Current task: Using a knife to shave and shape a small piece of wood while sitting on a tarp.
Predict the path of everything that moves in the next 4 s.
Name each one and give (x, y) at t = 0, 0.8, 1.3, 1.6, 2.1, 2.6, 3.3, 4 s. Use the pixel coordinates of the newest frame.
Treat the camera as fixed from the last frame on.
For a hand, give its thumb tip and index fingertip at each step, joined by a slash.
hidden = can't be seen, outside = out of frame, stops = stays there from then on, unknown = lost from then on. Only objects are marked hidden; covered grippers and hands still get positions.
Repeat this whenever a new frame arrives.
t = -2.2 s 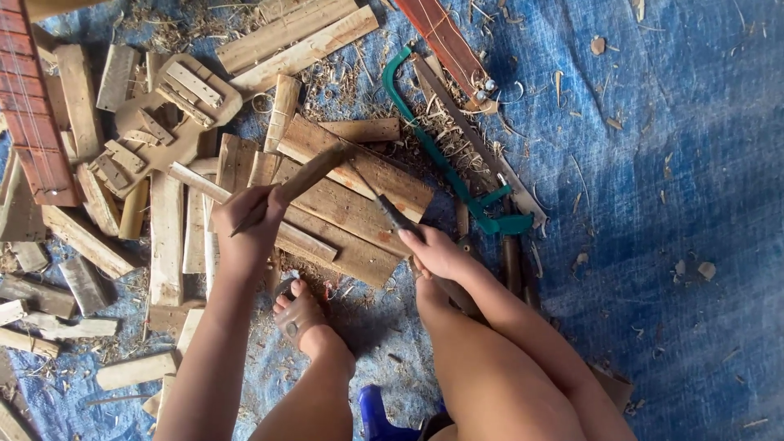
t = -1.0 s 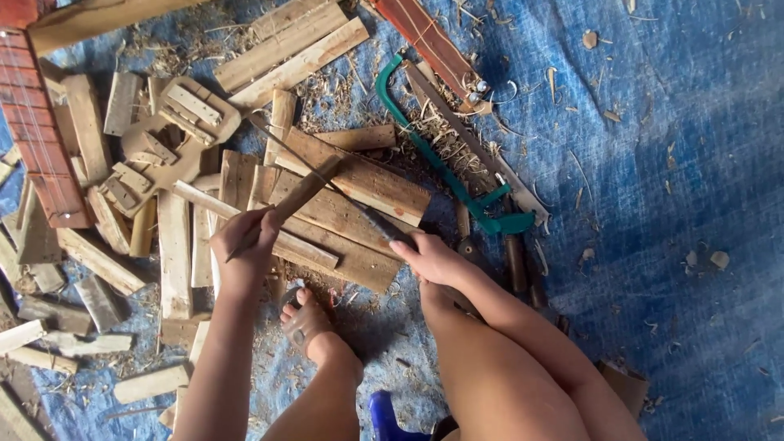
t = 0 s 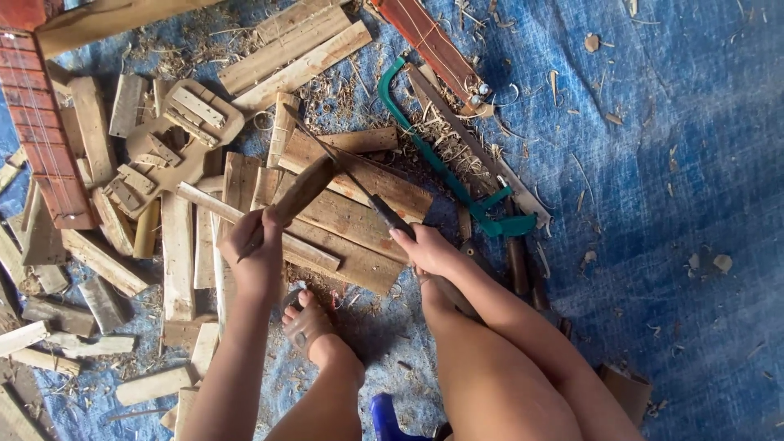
long curved knife with dark handle: (361, 187) (360, 189) (351, 198) (352, 195) (349, 199) (361, 195) (341, 204) (339, 202)
flat tapered bamboo strip: (294, 201) (292, 200) (288, 203) (282, 203) (285, 205) (278, 205) (288, 197) (289, 199)
left hand: (267, 211)/(274, 211) (267, 206)/(276, 209) (257, 211)/(268, 212) (250, 212)/(260, 207) (258, 211)/(266, 209) (264, 214)/(236, 190) (285, 219)/(277, 204) (292, 208)/(285, 198)
right hand: (396, 235)/(405, 246) (399, 233)/(407, 244) (394, 242)/(404, 254) (393, 237)/(400, 249) (393, 247)/(405, 255) (401, 240)/(409, 250) (400, 249)/(409, 251) (402, 257)/(412, 265)

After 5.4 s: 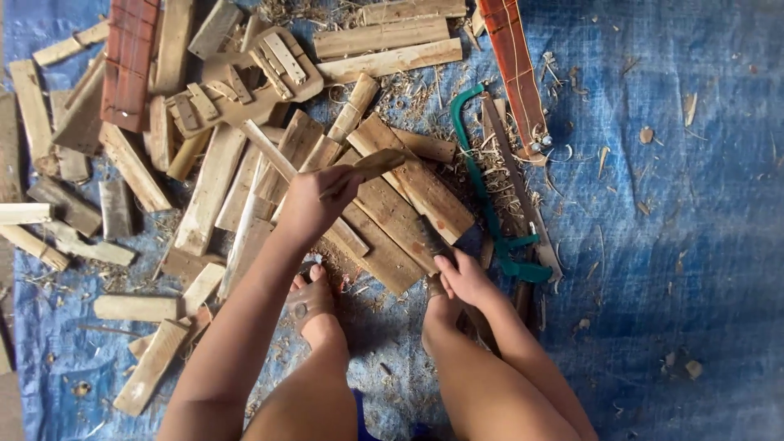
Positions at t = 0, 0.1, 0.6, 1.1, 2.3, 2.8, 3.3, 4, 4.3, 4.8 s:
long curved knife with dark handle: (410, 200) (422, 194) (422, 193) (412, 197) (390, 192) (413, 196) (416, 193) (416, 197) stops
flat tapered bamboo strip: (361, 172) (364, 174) (357, 169) (357, 177) (360, 181) (364, 183) (367, 185) (362, 180) (352, 184) (333, 193)
left hand: (359, 180)/(357, 172) (363, 187)/(360, 177) (352, 171)/(347, 169) (347, 180)/(346, 185) (353, 187)/(350, 187) (357, 189)/(353, 189) (361, 192)/(356, 191) (353, 185)/(353, 187) (341, 185)/(339, 187) (305, 196)/(308, 191)

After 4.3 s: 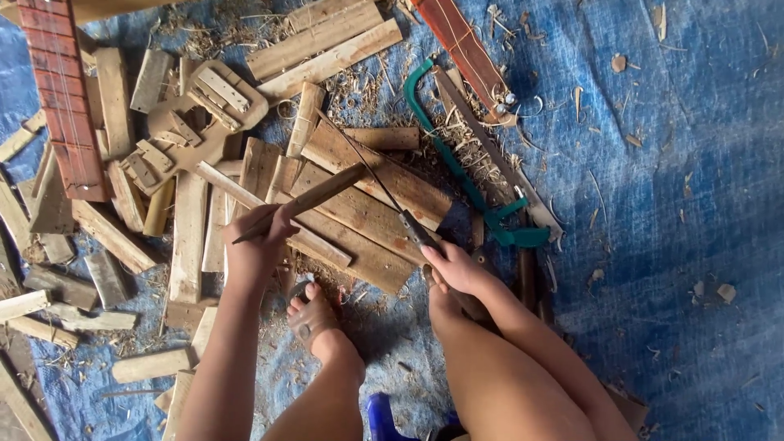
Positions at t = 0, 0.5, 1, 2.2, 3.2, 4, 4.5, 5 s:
long curved knife with dark handle: (387, 192) (388, 196) (385, 196) (347, 214) (378, 199) (365, 199) (387, 200) (364, 204)
flat tapered bamboo strip: (303, 203) (294, 213) (293, 221) (301, 206) (319, 209) stops
left hand: (290, 208)/(291, 209) (265, 224)/(270, 216) (248, 236)/(261, 239) (293, 227)/(278, 212) (313, 233)/(306, 221) stops
right hand: (425, 251)/(426, 256) (426, 251)/(427, 259) (425, 251)/(425, 259) (405, 264)/(413, 273) (423, 248)/(425, 244) (421, 251)/(421, 250) (430, 249)/(431, 245) (421, 259)/(424, 256)

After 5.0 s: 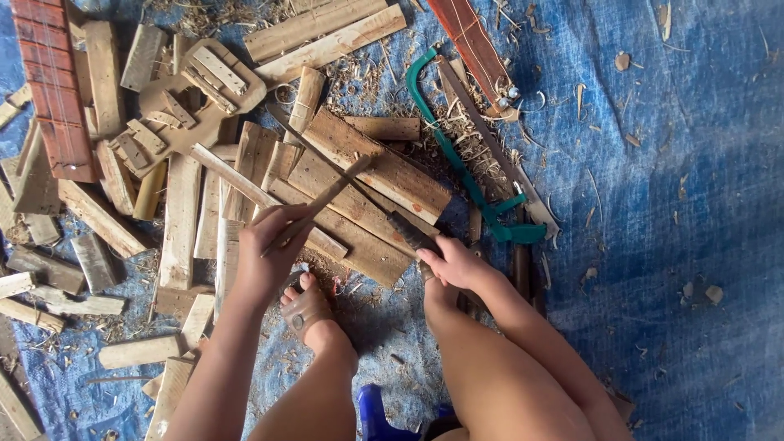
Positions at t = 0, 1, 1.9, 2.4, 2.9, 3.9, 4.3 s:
long curved knife with dark handle: (366, 196) (366, 199) (387, 191) (361, 197) (365, 202) (367, 209) (366, 213)
right hand: (423, 254)/(426, 250) (429, 257)/(432, 246) (434, 242)/(435, 238) (423, 252)/(424, 247) (429, 252)/(429, 245) (431, 261)/(431, 252) (430, 261)/(433, 249)

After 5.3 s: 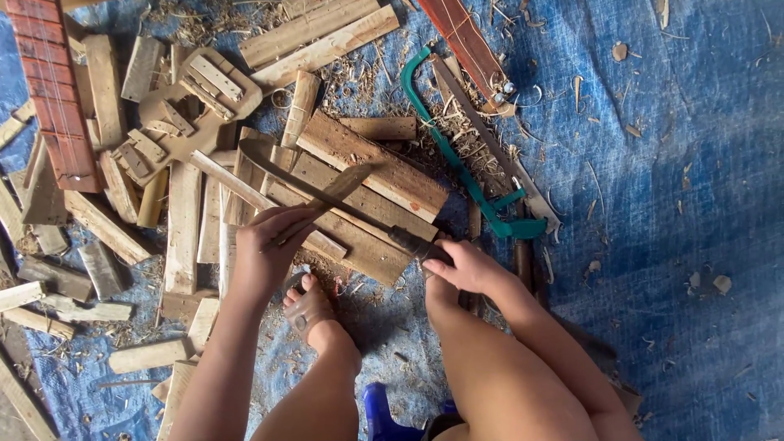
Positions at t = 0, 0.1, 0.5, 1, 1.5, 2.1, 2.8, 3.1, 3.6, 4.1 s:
long curved knife with dark handle: (360, 216) (365, 214) (366, 214) (360, 211) (362, 208) (369, 200) (374, 199) (372, 201) (361, 201) (372, 204)
flat tapered bamboo strip: (322, 205) (324, 204) (325, 203) (322, 199) (317, 192) (318, 191) (316, 204) (312, 206) (303, 209) (305, 210)
left hand: (314, 225)/(314, 213) (319, 226)/(317, 214) (319, 224)/(317, 212) (313, 219)/(312, 205) (317, 205)/(302, 194) (318, 204)/(303, 194) (305, 227)/(305, 210) (303, 230)/(300, 212) (291, 233)/(286, 217) (297, 230)/(290, 216)
right hand: (430, 260)/(435, 248) (431, 258)/(435, 246) (427, 260)/(436, 246) (425, 265)/(435, 254) (427, 263)/(437, 252) (427, 257)/(430, 251) (429, 248)/(432, 241) (431, 249)/(434, 243) (422, 246)/(424, 240) (429, 254)/(433, 245)

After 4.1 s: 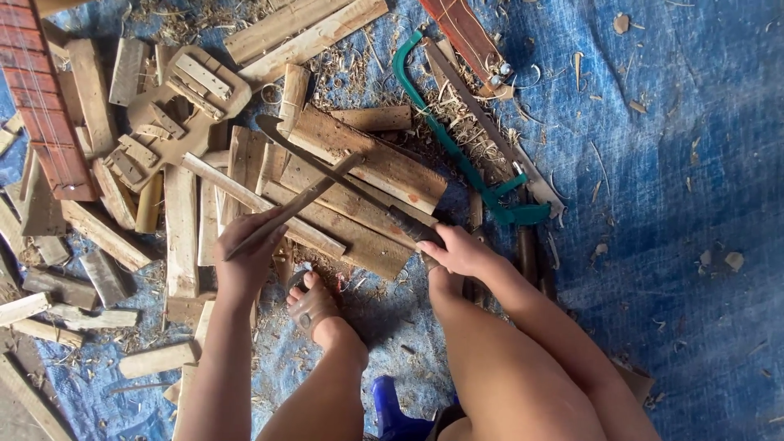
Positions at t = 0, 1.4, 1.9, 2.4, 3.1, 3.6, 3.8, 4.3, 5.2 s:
long curved knife with dark handle: (365, 196) (378, 185) (387, 178) (399, 180) (404, 178) (389, 183) (354, 193) (362, 187) (364, 183)
flat tapered bamboo strip: (295, 206) (309, 198) (311, 194) (312, 195) (301, 191) (299, 192) (302, 194) (308, 192) (311, 175)
left hand: (289, 227)/(280, 213) (299, 223)/(290, 208) (303, 216)/(293, 201) (307, 215)/(297, 200) (280, 210)/(275, 200) (272, 212)/(272, 207) (286, 214)/(282, 207) (300, 213)/(287, 204) (300, 185)/(290, 180)
right hand: (425, 243)/(430, 234) (428, 239)/(434, 234) (435, 235)/(439, 234) (438, 230)/(441, 231) (438, 231)/(439, 245) (427, 242)/(436, 237) (411, 249)/(423, 242) (412, 241)/(422, 242) (413, 238)/(415, 240)

